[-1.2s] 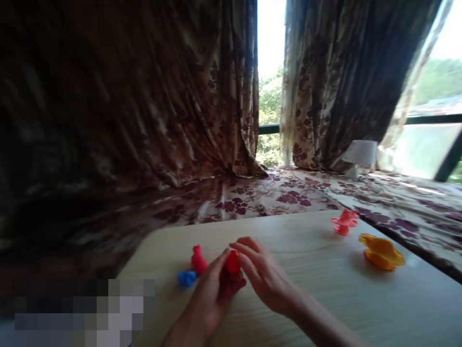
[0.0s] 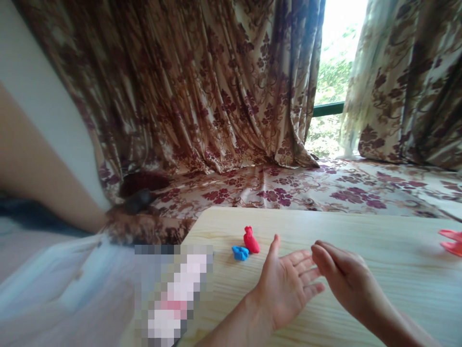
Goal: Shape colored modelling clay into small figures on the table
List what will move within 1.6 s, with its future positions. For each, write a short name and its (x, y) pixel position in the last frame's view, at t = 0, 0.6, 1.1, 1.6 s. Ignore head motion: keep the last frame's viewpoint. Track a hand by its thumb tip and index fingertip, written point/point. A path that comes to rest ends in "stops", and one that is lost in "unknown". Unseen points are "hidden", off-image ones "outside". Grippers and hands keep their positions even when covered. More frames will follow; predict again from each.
red-orange modelling clay piece: (299, 276) (298, 263) (292, 273) (293, 271)
left hand: (276, 236)/(321, 252) (299, 242)/(303, 249) (289, 243)/(300, 249) (301, 248)/(312, 245)
right hand: (313, 254)/(321, 278) (304, 262)/(292, 240) (310, 264)/(295, 248) (292, 261)/(281, 232)

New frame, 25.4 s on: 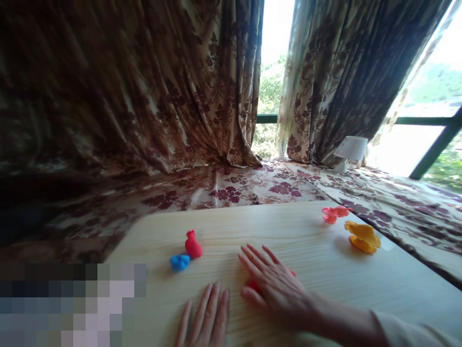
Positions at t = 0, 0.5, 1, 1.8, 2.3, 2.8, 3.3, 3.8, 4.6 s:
red-orange modelling clay piece: (270, 281) (270, 282) (256, 267) (248, 239) (247, 247) (247, 248) (241, 254) (245, 245) (241, 250)
right hand: (246, 292)/(239, 256) (243, 296)/(237, 261) (263, 267)/(257, 264) (247, 240)/(245, 242) (247, 254)/(244, 252) (249, 254)/(247, 254) (250, 248)/(243, 240) (244, 260)/(241, 264) (242, 263)/(240, 265)

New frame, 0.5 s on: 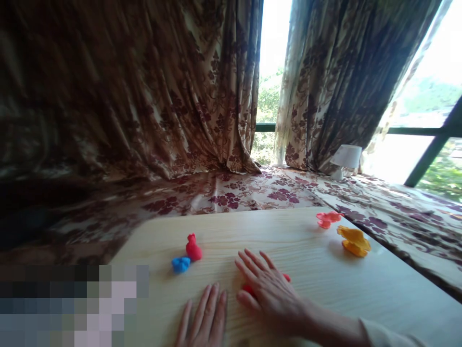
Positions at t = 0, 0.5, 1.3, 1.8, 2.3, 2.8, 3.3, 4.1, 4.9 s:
red-orange modelling clay piece: (266, 284) (253, 269) (245, 242) (244, 250) (245, 252) (238, 257) (242, 249) (238, 254) (236, 257)
right hand: (239, 297)/(235, 265) (259, 269)/(253, 267) (244, 243)/(242, 245) (244, 257)/(241, 255) (246, 258)/(244, 257) (247, 251)/(240, 244) (241, 262)/(239, 267) (239, 267)/(237, 268) (243, 264)/(239, 269)

